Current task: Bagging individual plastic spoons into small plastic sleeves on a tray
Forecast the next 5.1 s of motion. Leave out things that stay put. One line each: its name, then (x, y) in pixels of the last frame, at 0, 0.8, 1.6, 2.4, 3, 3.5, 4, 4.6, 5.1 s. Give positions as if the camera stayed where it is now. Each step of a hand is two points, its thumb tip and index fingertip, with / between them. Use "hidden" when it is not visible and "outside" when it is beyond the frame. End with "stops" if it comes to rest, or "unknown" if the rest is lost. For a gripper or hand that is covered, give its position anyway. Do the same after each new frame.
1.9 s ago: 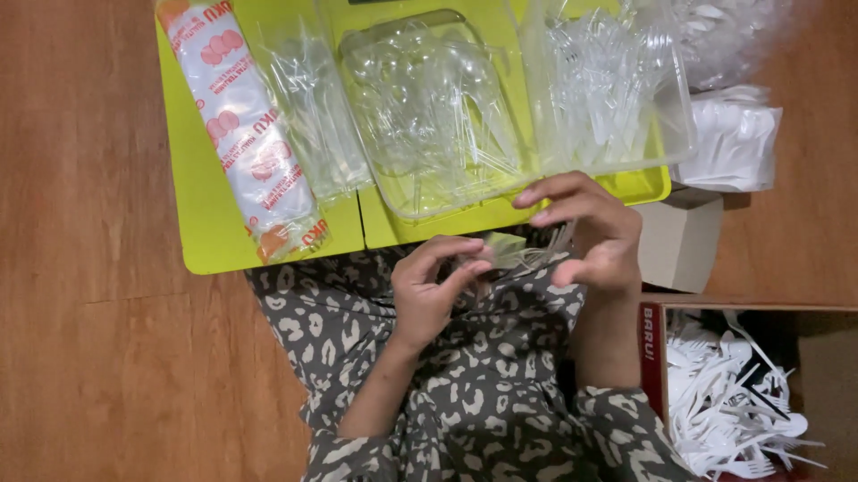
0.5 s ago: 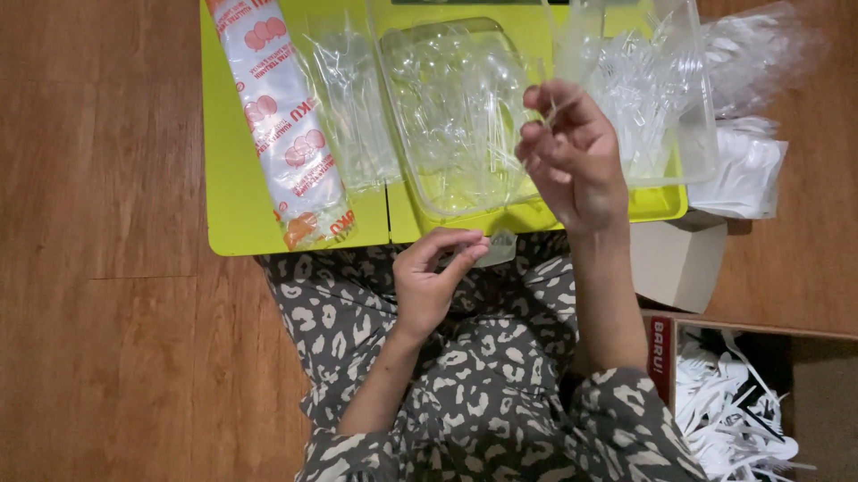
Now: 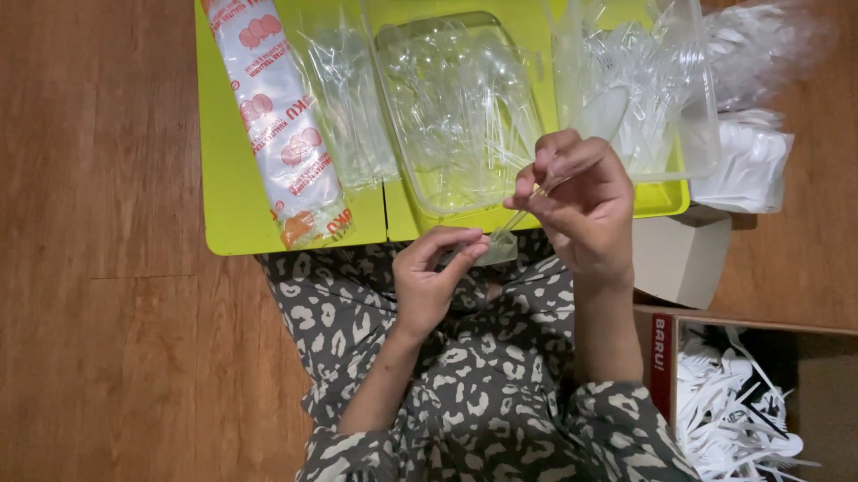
small clear plastic sleeve: (495, 250) (496, 246) (481, 248) (316, 59) (349, 88) (346, 106) stops
clear plastic spoon: (560, 171) (499, 217) hidden hidden hidden hidden hidden hidden hidden
left hand: (487, 250)/(480, 233) (487, 250)/(481, 227) (474, 246)/(449, 197) (242, 8)/(250, 3) (298, 9)/outside (283, 168)/(270, 135) (313, 256)/(323, 221) (307, 262)/(311, 231) (310, 263)/(308, 233)
right hand: (530, 199)/(557, 175) (510, 215)/(522, 157) (484, 259)/(469, 220) (464, 266)/(469, 244) (341, 228)/(353, 174) (340, 248)/(341, 212) (331, 263)/(327, 216) (327, 265)/(333, 225) (332, 259)/(329, 241)

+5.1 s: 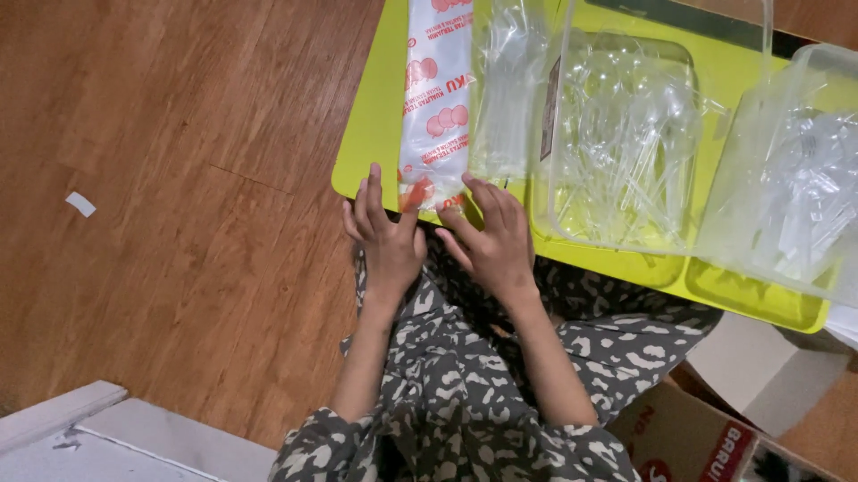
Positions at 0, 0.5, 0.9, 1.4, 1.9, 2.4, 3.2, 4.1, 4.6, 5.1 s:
small clear plastic sleeve: hidden (433, 226) (456, 324) (577, 320) (665, 311) (632, 293) (631, 300) (616, 308) (617, 288) (621, 289)
clear plastic fork: hidden hidden hidden hidden hidden outside (790, 311) hidden hidden hidden
clear plastic spoon: hidden hidden hidden hidden hidden hidden hidden hidden (726, 119) outside
left hand: (412, 219)/(423, 191) (415, 217)/(422, 197) (417, 218)/(424, 198) (578, 334)/(591, 291) (667, 339)/(687, 298) (633, 313)/(644, 282) (621, 316)/(626, 271) (606, 294)/(614, 262) (607, 282)/(611, 244) (613, 286)/(613, 249)
right hand: (437, 225)/(442, 208) (438, 241)/(443, 239) (476, 375)/(487, 379) (612, 310)/(606, 308) (854, 231)/outside outside (686, 317)/(736, 299) (634, 179)/(661, 136) (721, 176)/(753, 126) (743, 273)/(775, 259)

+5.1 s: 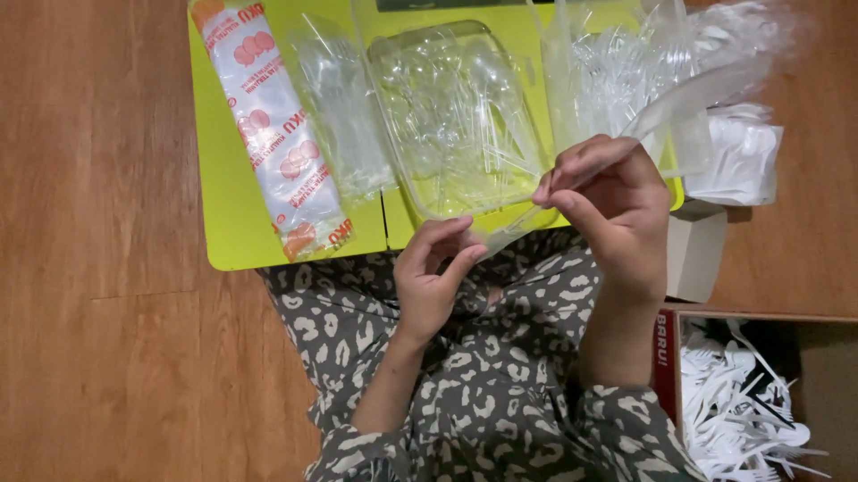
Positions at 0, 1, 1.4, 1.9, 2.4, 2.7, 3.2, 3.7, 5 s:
small clear plastic sleeve: (491, 246) (512, 249) (510, 254) (497, 241) (483, 251) (477, 259) (460, 243) (268, 81) (337, 118)
clear plastic spoon: (630, 137) (532, 188) (543, 192) (504, 233) hidden hidden hidden hidden hidden
left hand: (484, 247)/(469, 216) (500, 251)/(488, 214) (507, 253)/(502, 225) (497, 244)/(487, 210) (496, 249)/(490, 222) (472, 249)/(465, 239) (453, 282)/(446, 259) (290, 123)/(253, 94) (302, 261)/(316, 242)
right hand: (557, 192)/(572, 171) (565, 200)/(596, 161) (560, 186)/(595, 147) (515, 216)/(525, 214) (474, 271)/(486, 243) (496, 253)/(501, 239) (503, 225)/(524, 195) (432, 299)/(449, 241) (318, 256)/(317, 216)

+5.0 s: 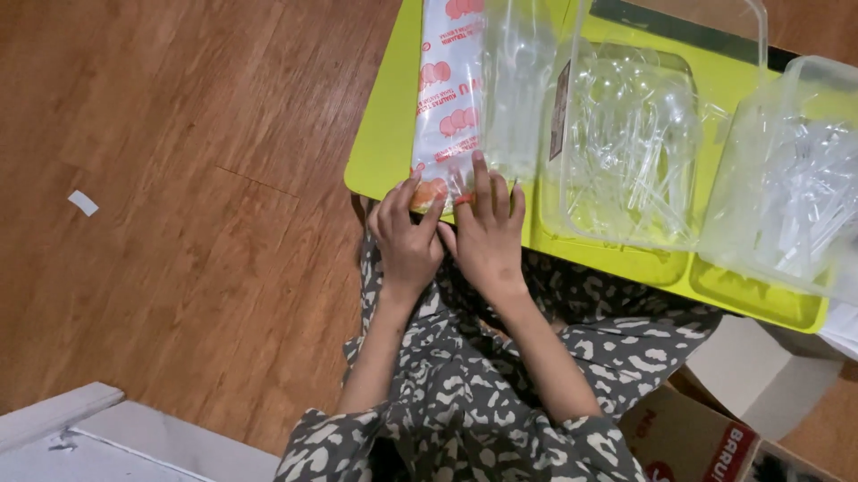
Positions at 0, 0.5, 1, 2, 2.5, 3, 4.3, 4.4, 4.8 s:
small clear plastic sleeve: hidden hidden (458, 248) (616, 325) (662, 333) (660, 318) (666, 310) (663, 308) (648, 299)
clear plastic fork: hidden hidden hidden hidden outside outside (682, 315) (680, 313) (666, 302)
left hand: (429, 211)/(448, 199) (416, 225)/(437, 212) (420, 228)/(440, 210) (620, 318)/(633, 287) (667, 337)/(676, 317) (647, 329)/(663, 303) (656, 318)/(668, 293) (656, 316)/(666, 293) (645, 307)/(653, 286)
right hand: (438, 213)/(457, 177) (443, 221)/(448, 218) (463, 283)/(465, 278) outside outside outside outside outside outside

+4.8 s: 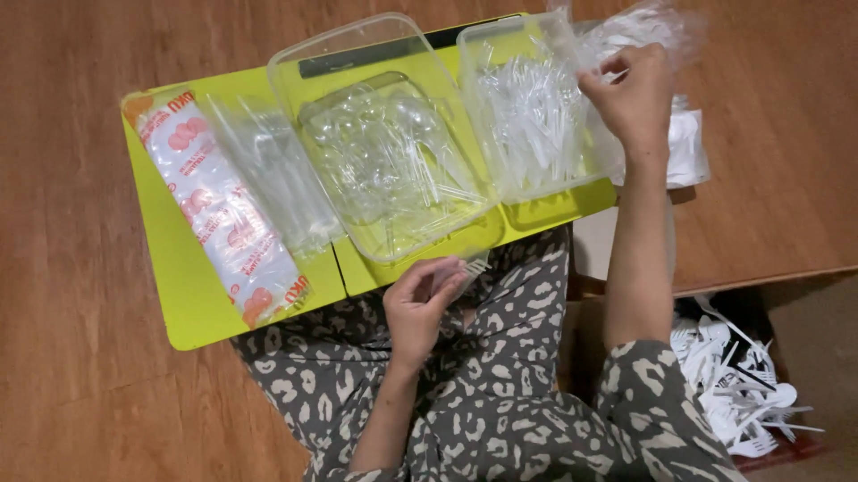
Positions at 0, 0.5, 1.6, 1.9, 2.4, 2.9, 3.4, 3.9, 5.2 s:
small clear plastic sleeve: (459, 274) (461, 288) (458, 284) (454, 284) (436, 292) (438, 288) (448, 300) (459, 294) (402, 324)
clear plastic fork: (471, 268) hidden (473, 273) (470, 274) (451, 277) (458, 276) hidden hidden hidden
clear plastic fork: (590, 83) (623, 171) (561, 105) hidden hidden hidden hidden hidden hidden
clear plastic spoon: hidden hidden hidden hidden (456, 162) (528, 231) (489, 255) (471, 268) hidden
left hand: (462, 282)/(454, 263) (464, 284)/(455, 259) (464, 282)/(456, 261) (460, 282)/(451, 261) (444, 281)/(433, 266) (450, 285)/(436, 269) (459, 292)/(455, 279) (463, 296)/(462, 283) (400, 298)/(391, 276)
right hand: (586, 77)/(606, 81) (708, 136)/(694, 111) (552, 97)/(567, 60) (464, 143)/(467, 127) (474, 170)/(461, 154) (530, 226)/(556, 213) (459, 289)/(460, 277) (486, 262)/(486, 251) (525, 288)/(507, 242)

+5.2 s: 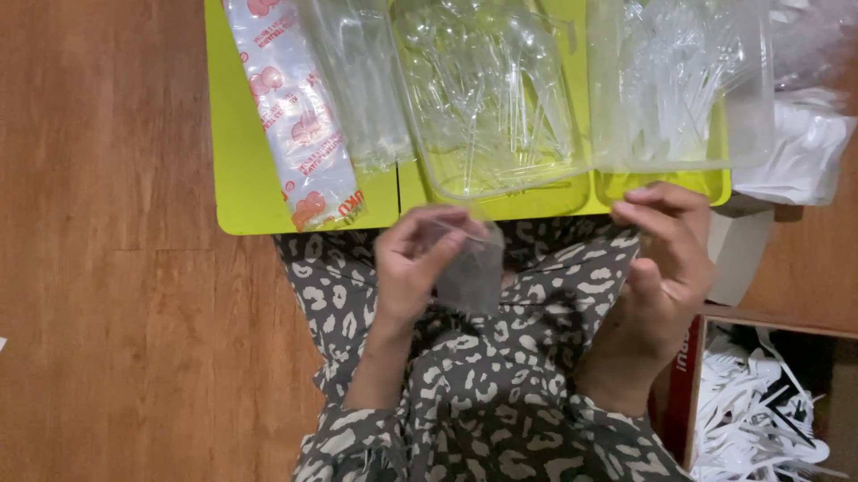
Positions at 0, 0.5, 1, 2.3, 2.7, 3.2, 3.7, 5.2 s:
small clear plastic sleeve: (469, 268) (337, 276) (347, 229) (332, 102) stops
small clear plastic sleeve: hidden hidden hidden hidden hidden hidden (345, 243) (376, 378)
clear plastic fork: hidden (314, 256) (342, 206) hidden hidden hidden hidden hidden
left hand: (463, 239)/(460, 212) (268, 230)/(287, 187) (304, 218)/(315, 174) (362, 97)/(295, 41) (303, 193)/(291, 165) (303, 199)/(299, 169) (351, 236)/(317, 171) (304, 235)/(260, 168)
right hand: (632, 268)/(612, 209) (422, 282)/(399, 259) (385, 274)/(386, 252) (350, 283)/(346, 277) (338, 254)/(322, 233) (345, 249)/(335, 230) (347, 260)/(340, 261) (417, 343)/(406, 347)

